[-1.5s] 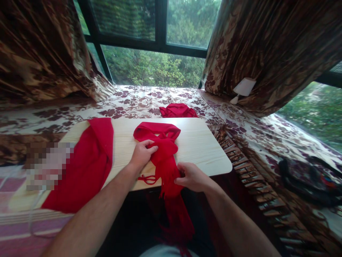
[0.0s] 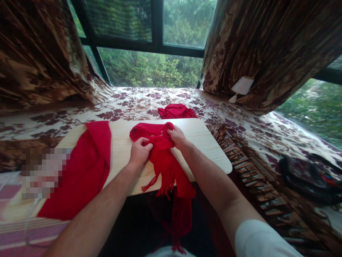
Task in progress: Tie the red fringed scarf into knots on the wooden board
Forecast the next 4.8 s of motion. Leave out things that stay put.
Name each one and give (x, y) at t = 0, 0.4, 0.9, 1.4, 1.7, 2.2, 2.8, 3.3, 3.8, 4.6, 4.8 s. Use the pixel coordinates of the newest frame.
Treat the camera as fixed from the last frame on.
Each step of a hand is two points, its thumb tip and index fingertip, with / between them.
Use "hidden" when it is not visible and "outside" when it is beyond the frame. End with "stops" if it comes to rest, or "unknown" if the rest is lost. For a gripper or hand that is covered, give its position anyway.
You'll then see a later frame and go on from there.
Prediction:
red fringed scarf: (162, 150) (160, 150) (161, 149) (161, 150) (161, 152) (161, 146) (163, 151) (168, 148) (170, 147) (166, 147) (162, 148)
left hand: (152, 145)/(150, 143) (156, 144)/(154, 144) (152, 140)/(151, 141) (153, 143)/(151, 143) (155, 144)/(153, 146) (153, 139)/(150, 141) (154, 144)/(147, 135) (167, 148)/(164, 140) (168, 150)/(170, 139) (162, 141)/(163, 131) (148, 133)/(153, 128)
right hand: (166, 130)/(165, 129) (166, 140)/(163, 137) (163, 139)/(162, 137) (162, 137)/(165, 140) (163, 144)/(174, 145) (167, 132)/(164, 132) (168, 134)/(163, 125) (175, 128)/(172, 125) (174, 126)/(173, 121) (175, 138)/(172, 136) (175, 149)/(171, 151)

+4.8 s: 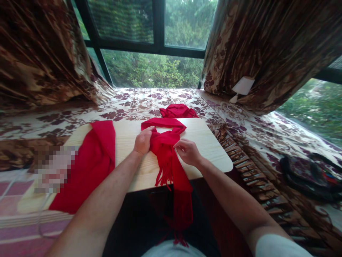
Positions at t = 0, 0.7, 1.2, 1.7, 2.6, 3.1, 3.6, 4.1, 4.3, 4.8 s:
left hand: (152, 131)/(156, 127) (157, 151)/(165, 140) (157, 147)/(164, 138) (160, 145)/(165, 140) (157, 149)/(165, 139) (157, 148)/(165, 140) (157, 147)/(165, 140) (160, 145)/(165, 138) (162, 146)/(164, 136) (165, 151)/(166, 138)
right hand: (178, 147)/(174, 149) (170, 153)/(172, 152) (160, 162)/(161, 158) (178, 172)/(170, 169) (163, 157)/(171, 160) (159, 161)/(166, 162) (162, 158)/(163, 156) (166, 157)/(169, 158) (169, 157)/(172, 159) (167, 151)/(168, 153)

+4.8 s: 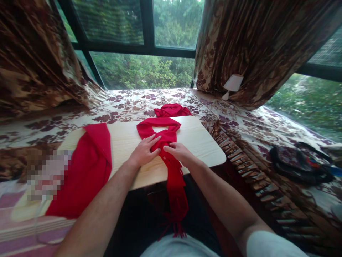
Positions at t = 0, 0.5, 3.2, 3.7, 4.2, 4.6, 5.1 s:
red fringed scarf: (166, 141) (165, 144) (162, 148) (160, 149) (160, 149) (167, 145) (167, 144)
left hand: (161, 149)/(161, 136) (159, 147)/(161, 137) (117, 161)/(109, 162) (110, 136)/(109, 135) (151, 166)/(145, 152) (167, 159)/(157, 147) (139, 155)/(138, 151)
right hand: (162, 149)/(164, 151) (169, 149)/(166, 143) unknown

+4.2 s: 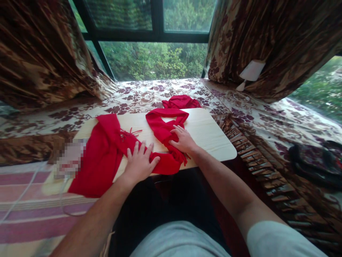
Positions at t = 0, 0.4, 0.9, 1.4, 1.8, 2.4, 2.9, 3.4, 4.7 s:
red fringed scarf: (167, 141) (174, 137) (174, 137) (172, 137) (173, 136) stops
left hand: (158, 157)/(152, 144) (174, 151)/(164, 139) (146, 146)/(145, 142) (139, 151)/(140, 149) (138, 138)/(145, 133) (141, 143)/(134, 142) (175, 155)/(174, 151) (181, 156)/(176, 153) (180, 151)/(177, 158)
right hand: (169, 141)/(170, 133) (180, 140)/(180, 134) (205, 121)/(200, 123) (198, 121)/(194, 128) (197, 121)/(192, 129) (195, 122)/(192, 130) (190, 130)/(190, 136) (179, 142)/(182, 143) (179, 137)/(181, 134)

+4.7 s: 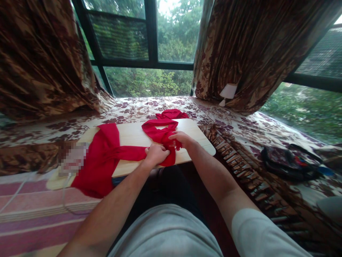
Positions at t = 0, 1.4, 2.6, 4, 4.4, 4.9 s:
left hand: (169, 150)/(167, 156) (175, 154)/(171, 155) (160, 147)/(161, 147) (169, 140)/(168, 132) (167, 142)/(165, 134) (156, 151)/(153, 147)
right hand: (168, 139)/(170, 137) (169, 136)/(171, 136) (168, 135)/(171, 135) (171, 142)/(172, 140) (169, 143)/(171, 140) (169, 147)/(172, 145)

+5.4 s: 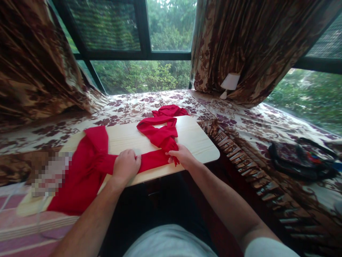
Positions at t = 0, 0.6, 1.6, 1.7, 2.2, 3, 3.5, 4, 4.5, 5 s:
left hand: (139, 154)/(135, 157) (142, 157)/(135, 150) (115, 160)/(113, 157) (113, 160)/(110, 156) (103, 165)/(97, 165) (154, 151)/(149, 142) stops
right hand: (168, 153)/(169, 150) (179, 127)/(181, 134) (177, 134)/(178, 136) (177, 133)/(178, 136) (177, 134)/(178, 137) (184, 134)/(184, 131) (183, 133)/(182, 133) stops

